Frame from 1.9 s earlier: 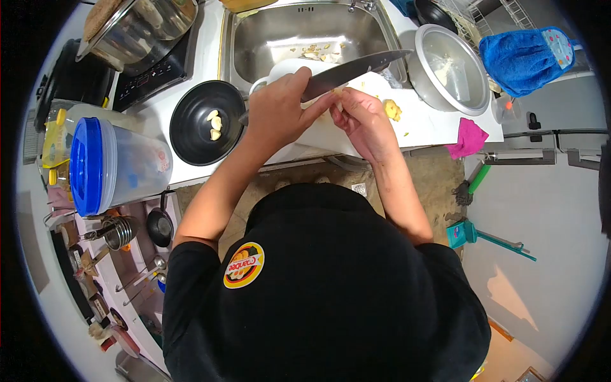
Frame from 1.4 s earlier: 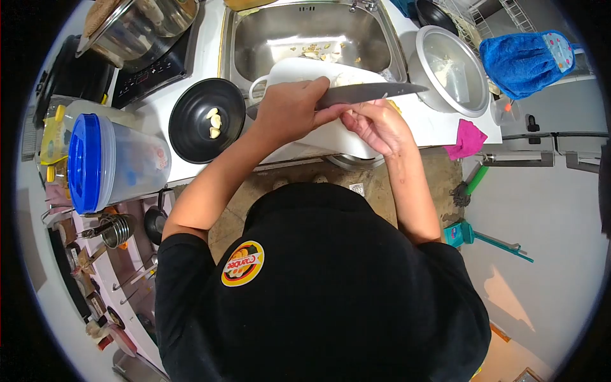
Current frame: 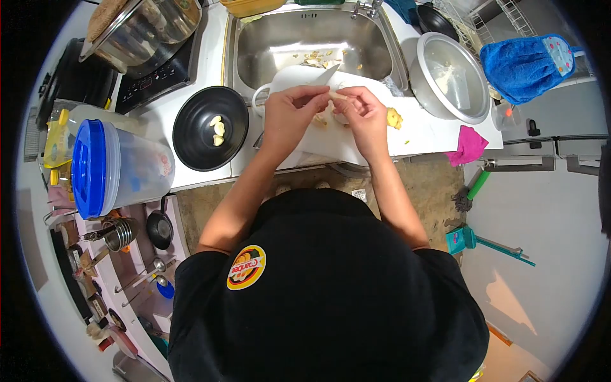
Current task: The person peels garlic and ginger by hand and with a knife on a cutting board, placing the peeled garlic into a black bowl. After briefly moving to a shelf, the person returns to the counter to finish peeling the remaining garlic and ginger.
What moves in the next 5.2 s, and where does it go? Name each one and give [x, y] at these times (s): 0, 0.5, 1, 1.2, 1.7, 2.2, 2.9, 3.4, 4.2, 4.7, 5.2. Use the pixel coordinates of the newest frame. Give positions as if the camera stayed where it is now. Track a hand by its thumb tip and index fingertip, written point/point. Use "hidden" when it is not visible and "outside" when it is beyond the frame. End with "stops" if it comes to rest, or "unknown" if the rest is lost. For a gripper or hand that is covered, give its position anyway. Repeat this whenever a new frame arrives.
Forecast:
large kitchen knife: [307, 88] [302, 100] [316, 89] [322, 93] [328, 97] [335, 109] [315, 92] [322, 88] [326, 92] [319, 85] [303, 99]
garlic clove: [336, 95] [351, 97] [335, 101] [337, 102] [341, 105] [347, 115] [342, 96] [337, 97] [338, 98] [348, 100] [311, 88]
left hand: [325, 96]/[326, 90] [296, 121]/[293, 94] [323, 101]/[321, 103] [337, 105]/[327, 104] [339, 110]/[326, 112] [347, 122]/[318, 112] [330, 99]/[318, 106] [338, 97]/[326, 106] [341, 102]/[313, 107] [335, 95]/[308, 99] [312, 112]/[295, 104]
right hand: [336, 102]/[337, 93] [349, 100]/[347, 94] [345, 100]/[335, 96] [345, 100]/[332, 97] [345, 101]/[333, 98] [353, 94]/[348, 92] [350, 97]/[351, 89] [341, 104]/[338, 90] [336, 106]/[334, 89] [342, 109]/[344, 91] [315, 92]/[311, 87]

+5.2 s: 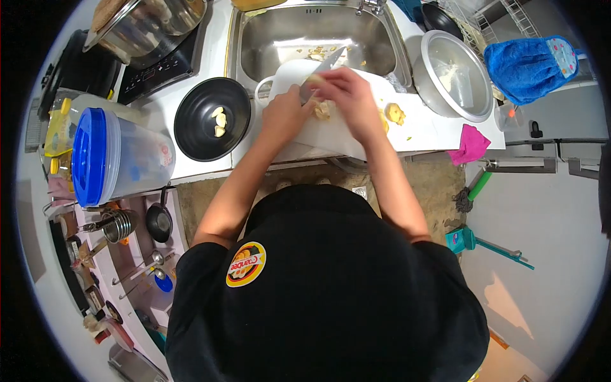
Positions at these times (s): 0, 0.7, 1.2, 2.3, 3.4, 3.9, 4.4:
large kitchen knife: [305, 92] [288, 87] [289, 90] [304, 85] [281, 78] [286, 81] [305, 84]
garlic clove: [314, 79] [213, 122] stops
garlic clove: hidden hidden [331, 93] [320, 97] [307, 84] [313, 84] [323, 91]
left hand: [315, 105]/[297, 97] [294, 93]/[291, 90] [303, 94]/[296, 96] [327, 103]/[318, 98] [306, 84]/[304, 78] [312, 87]/[309, 82] [326, 98]/[322, 94]
right hand: [318, 84]/[314, 79] [337, 107]/[325, 101] [337, 102]/[331, 96] [324, 98]/[321, 93] [319, 100]/[324, 97] [332, 102]/[331, 91] [332, 90]/[328, 86]

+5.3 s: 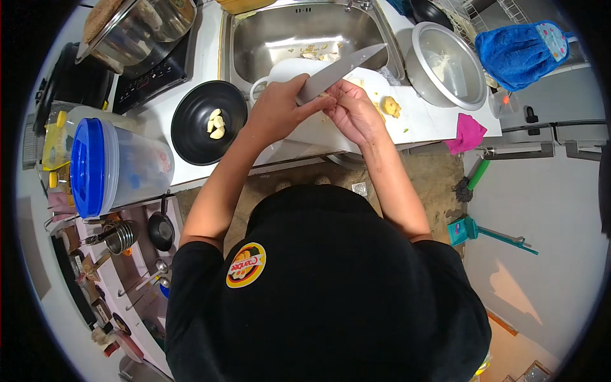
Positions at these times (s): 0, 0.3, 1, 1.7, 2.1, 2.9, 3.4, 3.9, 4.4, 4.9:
large kitchen knife: [313, 88] [318, 89] [324, 89] [317, 83] [318, 80] [301, 92] [288, 94] [290, 85] [299, 75] [299, 75]
garlic clove: [328, 95] [336, 95] [336, 97] [331, 82] [329, 86] [225, 121] stops
garlic clove: hidden hidden hidden hidden hidden hidden [358, 63] [355, 73] [333, 82] [324, 87]
left hand: [334, 103]/[303, 99] [334, 102]/[300, 99] [333, 98]/[307, 93] [335, 89]/[317, 90] [333, 87]/[317, 92] [315, 86]/[302, 105] [312, 96]/[287, 101] [298, 92]/[284, 81] [338, 94]/[333, 74] [317, 82]/[318, 78]
right hand: [329, 88]/[323, 85] [333, 94]/[327, 83] [342, 91]/[337, 89] [341, 85]/[332, 75] [336, 86]/[328, 79] [249, 111]/[242, 104] [354, 66]/[361, 57] [356, 77]/[356, 71] [334, 81]/[337, 77] [322, 97]/[322, 73]

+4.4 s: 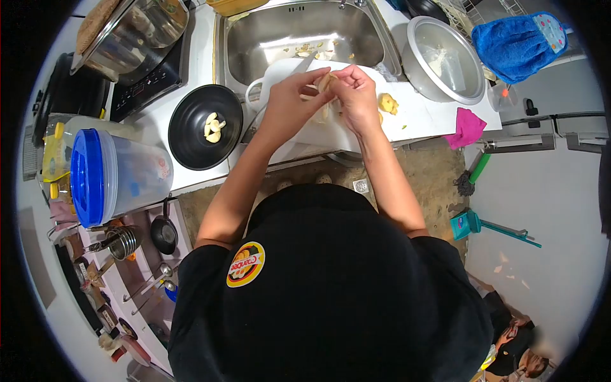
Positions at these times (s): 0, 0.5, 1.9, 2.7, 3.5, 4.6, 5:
garlic clove: [327, 81] [318, 86] [323, 95] [320, 80] [312, 85] [307, 76] [313, 85]
left hand: [333, 93]/[327, 74] [311, 82]/[312, 77] [314, 90]/[312, 86] [312, 76]/[313, 62] [310, 91]/[312, 84] [305, 82]/[303, 77] [310, 88]/[309, 84]
right hand: [328, 80]/[332, 76] [316, 98]/[316, 72] [317, 101]/[309, 85] [321, 84]/[315, 74] [325, 94]/[319, 88] [311, 90]/[314, 79] [311, 93]/[312, 84]

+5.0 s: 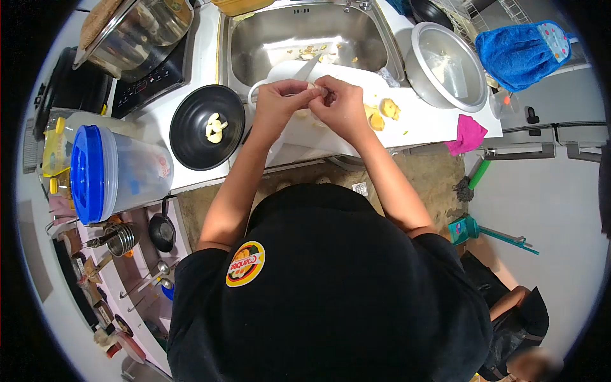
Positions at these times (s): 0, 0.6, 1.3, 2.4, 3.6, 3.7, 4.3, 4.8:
large kitchen knife: [296, 78] [296, 78] [285, 91] [317, 85] [308, 79] [310, 79] [324, 72] [293, 89]
garlic clove: [316, 89] [348, 76] [335, 80] [328, 95] [324, 91] [320, 93] [338, 91] [349, 84]
left hand: [313, 91]/[312, 87] [315, 103]/[315, 92] [281, 107]/[280, 83] [331, 104]/[316, 91] [321, 86]/[313, 97] [321, 85]/[310, 94] [330, 90]/[310, 95] [301, 98]/[285, 88]
right hand: [314, 97]/[315, 88] [346, 79]/[347, 70] [336, 84]/[333, 78] [330, 83]/[314, 78] [329, 86]/[319, 70] [325, 96]/[316, 81] [338, 95]/[336, 82] [341, 92]/[351, 78]

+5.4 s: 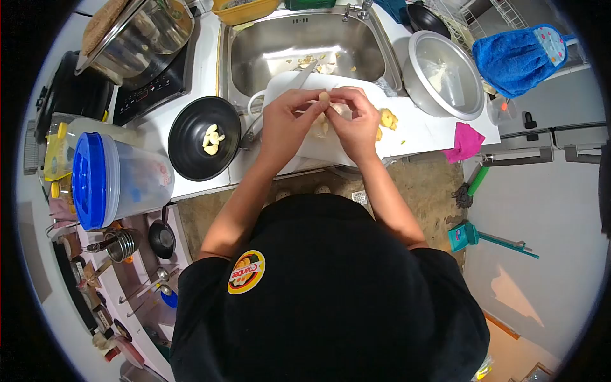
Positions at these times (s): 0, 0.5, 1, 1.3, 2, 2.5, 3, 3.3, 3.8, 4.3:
garlic clove: [324, 97] [325, 101] [327, 103] [333, 106] [332, 108] [320, 107] [301, 93] [305, 96] [317, 97] [314, 100]
left hand: [324, 102]/[325, 93] [321, 109]/[322, 95] [322, 111]/[325, 96] [325, 115]/[329, 100] [323, 116]/[329, 102] [322, 115]/[321, 99] [301, 99]/[303, 86] [305, 103]/[304, 85] [314, 107]/[317, 89] [314, 107]/[314, 90]
right hand: [328, 106]/[330, 93] [331, 107]/[330, 100] [334, 109]/[332, 106] [333, 109]/[340, 109] [332, 114]/[339, 114] [322, 112]/[331, 113] [341, 97]/[341, 91] [311, 100]/[312, 95] [317, 100]/[321, 101] [323, 95]/[328, 95]

